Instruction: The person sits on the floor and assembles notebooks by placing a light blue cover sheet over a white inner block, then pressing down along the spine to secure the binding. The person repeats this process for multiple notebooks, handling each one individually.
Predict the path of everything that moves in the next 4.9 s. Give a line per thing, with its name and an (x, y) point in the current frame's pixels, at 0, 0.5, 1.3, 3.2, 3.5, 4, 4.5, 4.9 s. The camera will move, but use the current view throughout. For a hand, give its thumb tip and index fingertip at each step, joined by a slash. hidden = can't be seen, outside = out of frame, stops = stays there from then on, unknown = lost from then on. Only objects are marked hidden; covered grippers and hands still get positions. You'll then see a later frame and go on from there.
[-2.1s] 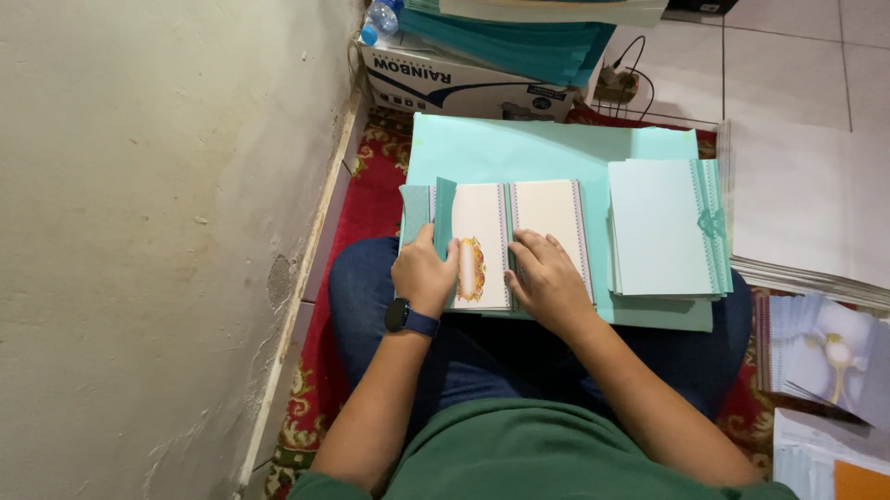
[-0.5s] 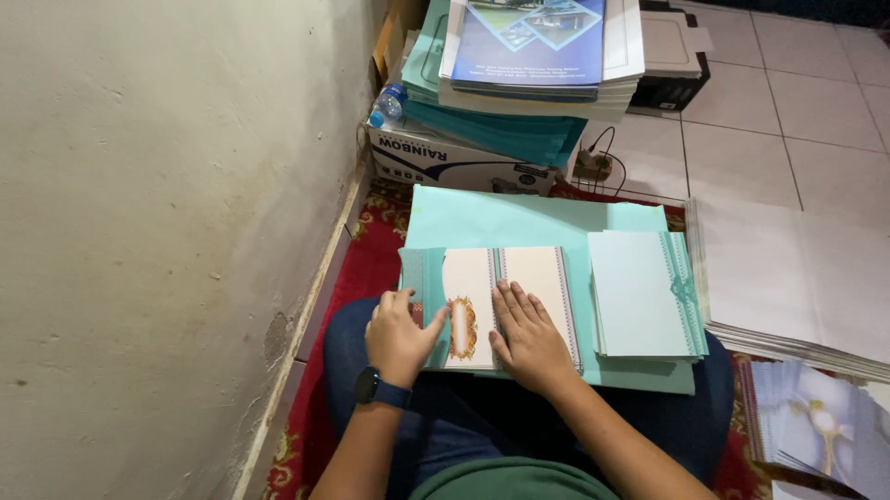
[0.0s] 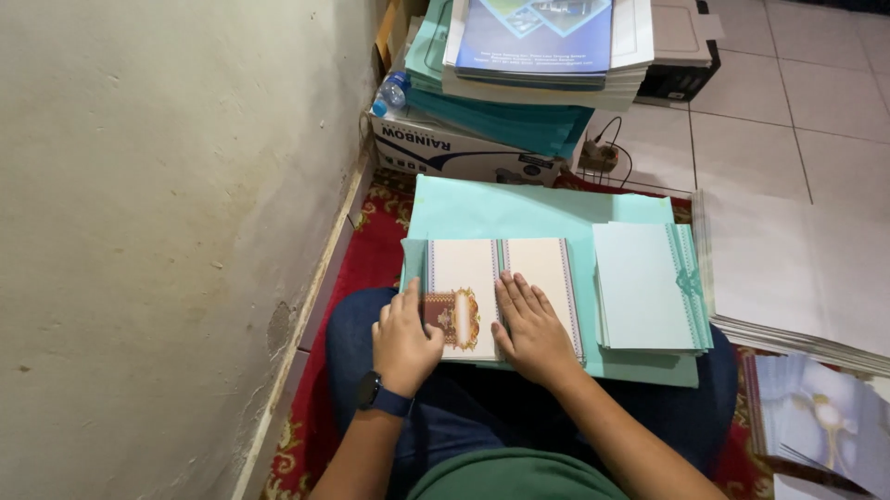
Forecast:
left hand: (429, 330)/(413, 281) (451, 297)/(437, 271) (475, 301)/(454, 264) (510, 489)/(522, 447) (508, 340)/(510, 312) (465, 292)/(447, 258) (453, 269)/(447, 236) (468, 266)/(457, 241)
right hand: (492, 324)/(495, 284) (490, 325)/(494, 284) (485, 318)/(491, 278) (482, 301)/(492, 259) (488, 306)/(491, 261) (485, 309)/(492, 268) (476, 369)/(491, 297) (474, 357)/(493, 291)

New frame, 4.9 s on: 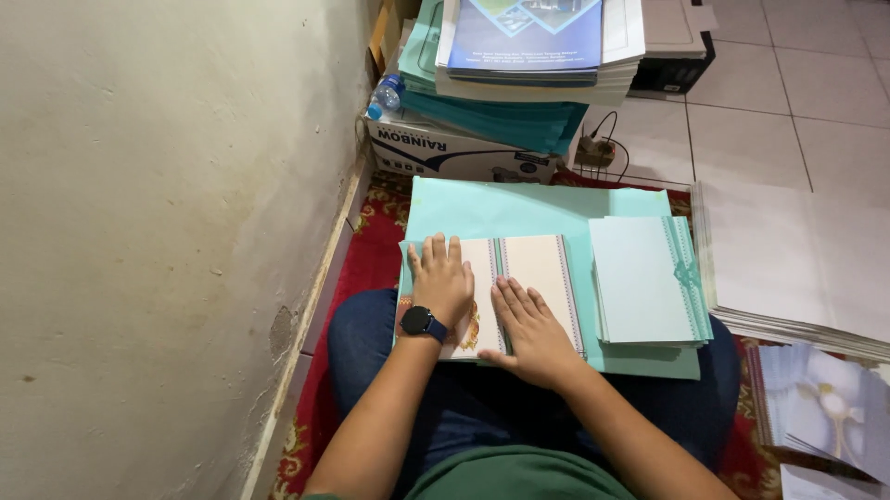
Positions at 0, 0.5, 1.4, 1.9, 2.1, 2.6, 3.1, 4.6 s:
right hand: (474, 355)/(492, 289) (479, 304)/(490, 264) (484, 295)/(486, 257) (484, 296)/(486, 258) (482, 293)/(486, 255) (482, 295)/(488, 257) (486, 306)/(492, 268) (493, 300)/(493, 260)

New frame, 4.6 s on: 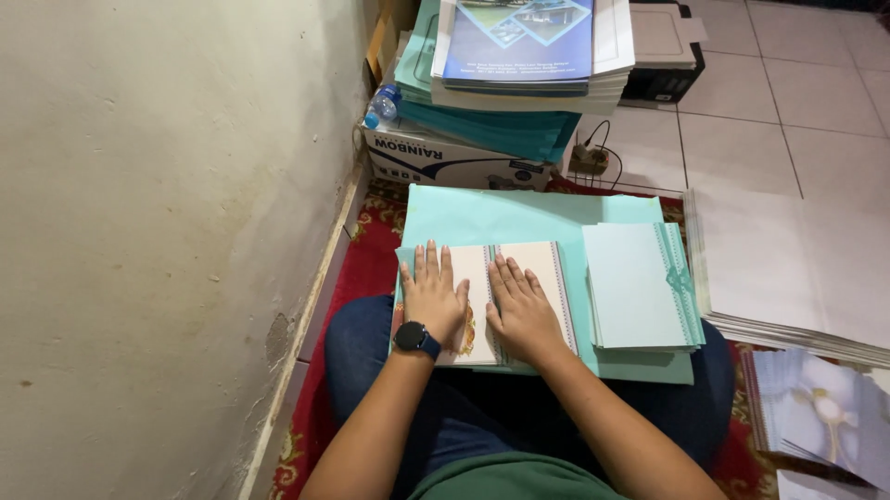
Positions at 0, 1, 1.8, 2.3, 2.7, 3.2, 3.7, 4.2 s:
left hand: (467, 280)/(447, 250) (464, 301)/(446, 269) stops

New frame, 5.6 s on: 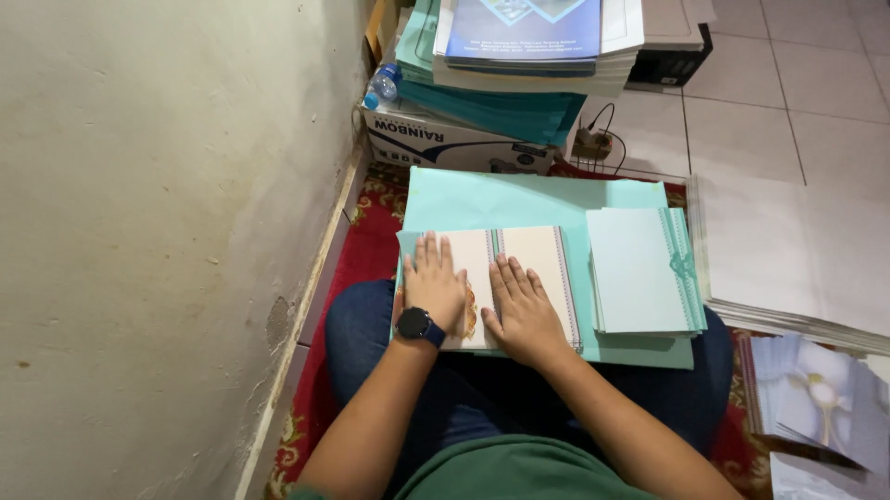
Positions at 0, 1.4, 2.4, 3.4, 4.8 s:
left hand: (465, 274)/(446, 242) (456, 255)/(437, 231) (474, 268)/(457, 239) (484, 307)/(459, 269) (489, 301)/(464, 267)
right hand: (481, 312)/(490, 269) (467, 360)/(484, 284) (487, 285)/(491, 251) (489, 278)/(487, 245) (494, 300)/(492, 262)

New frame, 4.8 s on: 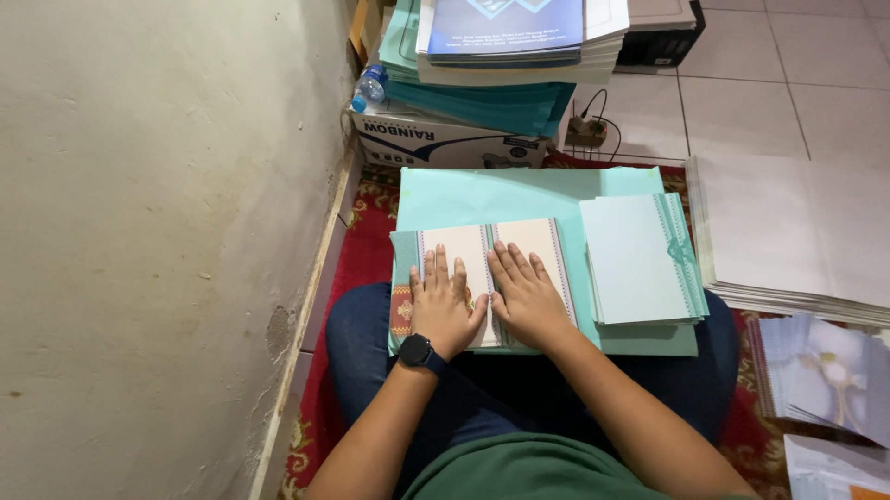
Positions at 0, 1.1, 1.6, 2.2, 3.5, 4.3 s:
cream and teal folding card with gold ornament: (641, 258) (632, 257) (633, 258) (637, 257) (645, 257) (490, 284)
left hand: (487, 297)/(460, 264) (495, 289)/(468, 248) (495, 289)/(468, 247) (494, 287)/(468, 247) (483, 285)/(464, 248) (437, 272)/(441, 278)
right hand: (492, 295)/(488, 257) (617, 290)/(674, 267) (619, 288)/(668, 262) (593, 276)/(632, 271) (653, 282)/(702, 252) (461, 348)/(458, 300)

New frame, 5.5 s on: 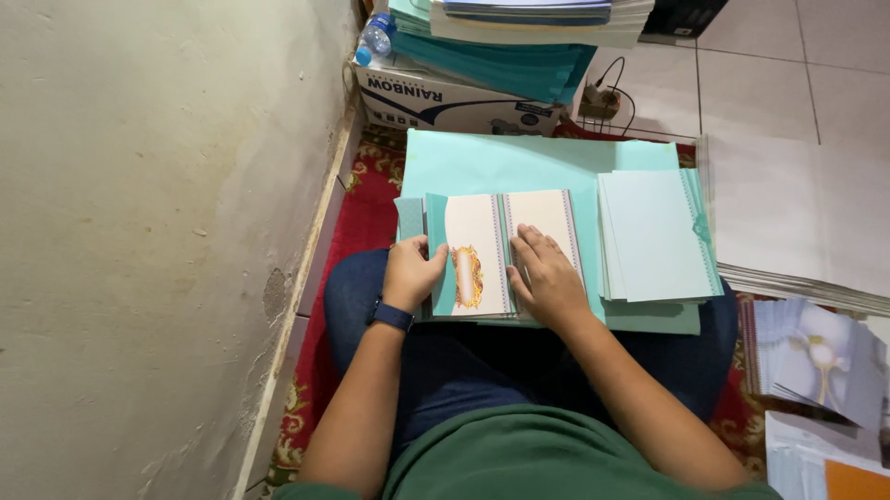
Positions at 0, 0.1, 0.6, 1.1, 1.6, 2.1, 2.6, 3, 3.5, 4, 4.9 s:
left hand: (442, 247)/(437, 258) (441, 247)/(437, 257) (440, 246)/(436, 256) (463, 261)/(416, 221) (415, 265)/(397, 236) (469, 255)/(440, 218) stops
right hand: (508, 269)/(510, 240) (508, 268)/(510, 239) (506, 270)/(509, 239) (498, 279)/(498, 238) (499, 282)/(498, 240) (496, 276)/(500, 234) (483, 286)/(494, 243) (479, 269)/(494, 223) (480, 259)/(494, 216) (482, 259)/(493, 216) (477, 233)/(489, 195)

